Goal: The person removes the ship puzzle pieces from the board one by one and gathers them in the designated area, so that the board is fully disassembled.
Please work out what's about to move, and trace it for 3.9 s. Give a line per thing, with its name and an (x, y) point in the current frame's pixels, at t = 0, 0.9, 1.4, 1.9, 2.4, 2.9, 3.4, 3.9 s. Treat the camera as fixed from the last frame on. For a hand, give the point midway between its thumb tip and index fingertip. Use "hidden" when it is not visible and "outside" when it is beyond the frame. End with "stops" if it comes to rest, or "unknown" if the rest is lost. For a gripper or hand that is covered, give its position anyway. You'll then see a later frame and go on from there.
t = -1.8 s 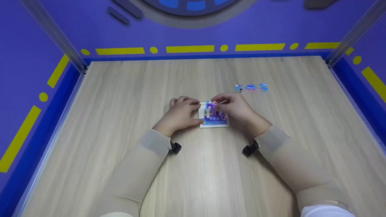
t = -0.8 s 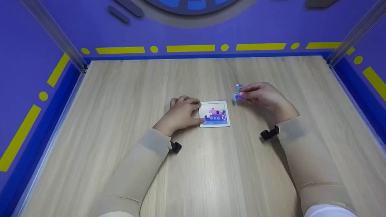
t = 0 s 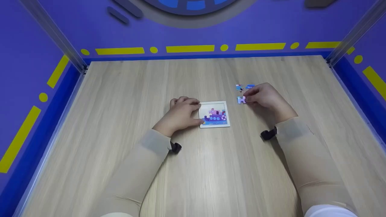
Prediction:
right hand: (246, 101) (247, 101) (241, 98) (224, 104) (217, 116) stops

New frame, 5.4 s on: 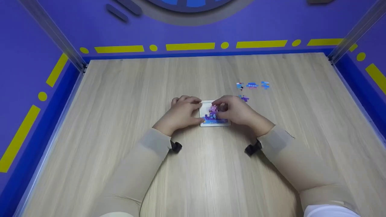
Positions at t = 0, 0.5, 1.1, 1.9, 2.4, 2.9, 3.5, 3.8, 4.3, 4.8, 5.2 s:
pink character puzzle piece: (213, 110) (213, 108) (215, 103) (234, 98) (253, 92) (258, 95) (256, 97) stops
right hand: (216, 112) (217, 110) (220, 104) (240, 98) (256, 92) (260, 95) (258, 97) (259, 97) (258, 96) (252, 95) (244, 97)

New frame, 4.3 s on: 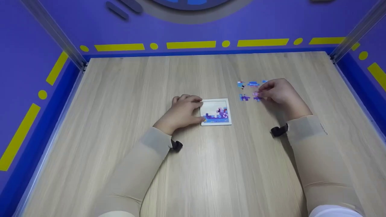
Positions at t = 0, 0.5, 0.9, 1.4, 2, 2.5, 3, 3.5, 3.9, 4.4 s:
right hand: (259, 95) (253, 94) (245, 96) (232, 105) (223, 114) (222, 117) (222, 116) stops

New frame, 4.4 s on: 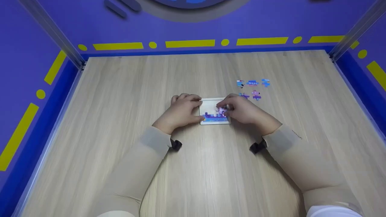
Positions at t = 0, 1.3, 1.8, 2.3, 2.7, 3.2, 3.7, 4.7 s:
pink and dark purple puzzle piece: (221, 110) (221, 108) (220, 103) (226, 95) (242, 93) (261, 85) (267, 87) (270, 95)
right hand: (223, 113) (223, 111) (222, 105) (230, 96) (247, 93) (267, 86) (272, 87) (274, 94)

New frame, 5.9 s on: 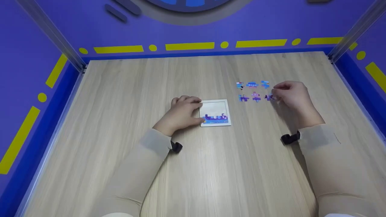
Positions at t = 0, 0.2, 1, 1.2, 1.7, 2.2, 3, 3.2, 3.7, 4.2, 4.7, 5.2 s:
right hand: (274, 91) (269, 89) (228, 95) (225, 98) (215, 109) (214, 117) (211, 121) stops

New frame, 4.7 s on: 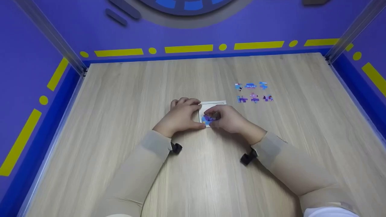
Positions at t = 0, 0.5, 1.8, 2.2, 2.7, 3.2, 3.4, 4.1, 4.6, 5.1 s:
blue ship bow corner puzzle piece: (206, 120) (206, 120) (218, 108) (229, 106) (241, 114) (245, 114) (245, 114) (245, 113) (243, 111) hidden
right hand: (210, 122) (208, 122) (220, 109) (233, 108) (245, 116) (247, 118) (247, 117) (247, 115) (237, 115) (219, 120)

